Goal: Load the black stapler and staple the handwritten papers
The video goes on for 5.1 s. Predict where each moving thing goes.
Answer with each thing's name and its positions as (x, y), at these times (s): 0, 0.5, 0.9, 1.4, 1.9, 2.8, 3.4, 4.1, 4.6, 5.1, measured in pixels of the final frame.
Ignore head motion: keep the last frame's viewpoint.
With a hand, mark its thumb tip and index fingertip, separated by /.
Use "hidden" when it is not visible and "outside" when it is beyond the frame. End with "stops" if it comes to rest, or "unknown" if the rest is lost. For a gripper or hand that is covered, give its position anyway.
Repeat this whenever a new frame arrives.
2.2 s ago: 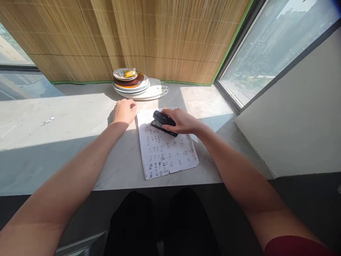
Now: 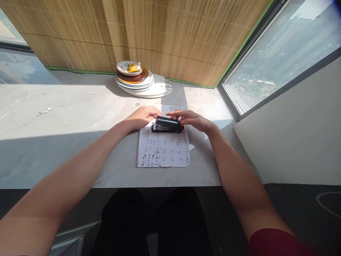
black stapler: (168, 124) (168, 125) (168, 126) (173, 111) (176, 117) (171, 130) (171, 130) (170, 124) (173, 119) (174, 118)
left hand: (154, 118)/(162, 119) (150, 114)/(159, 111) (151, 113)/(159, 111) (156, 109)/(162, 105) unknown
right hand: (179, 125)/(169, 119) (183, 127)/(183, 123) (169, 132)/(164, 126) (177, 114)/(165, 109) (174, 121)/(170, 116) (177, 109)/(173, 105) (184, 109)/(183, 107) (170, 125)/(168, 121) (172, 119)/(172, 116) (171, 119)/(172, 115)

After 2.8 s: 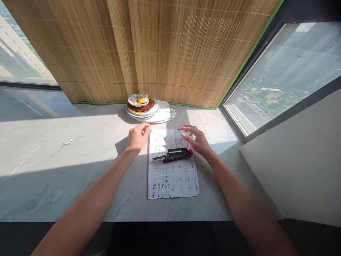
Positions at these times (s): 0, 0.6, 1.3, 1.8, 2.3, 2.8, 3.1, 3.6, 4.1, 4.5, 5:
black stapler: (177, 154) (177, 154) (177, 148) (179, 142) (180, 141) (179, 141) (180, 141) (180, 145) (186, 133) (192, 132) (185, 137)
handwritten white papers: (173, 163) (173, 163) (173, 163) (173, 163) (173, 163) (173, 163) (173, 163) (173, 163) (181, 164) (166, 164) (164, 165)
right hand: (182, 136)/(179, 131) (189, 132)/(188, 130) (176, 152)/(175, 148) (178, 145)/(178, 141) (177, 145)/(177, 141) (178, 145)/(178, 141) (177, 145)/(178, 141) (179, 149)/(176, 145) (186, 134)/(184, 129) (193, 132)/(188, 128) (183, 138)/(177, 131)

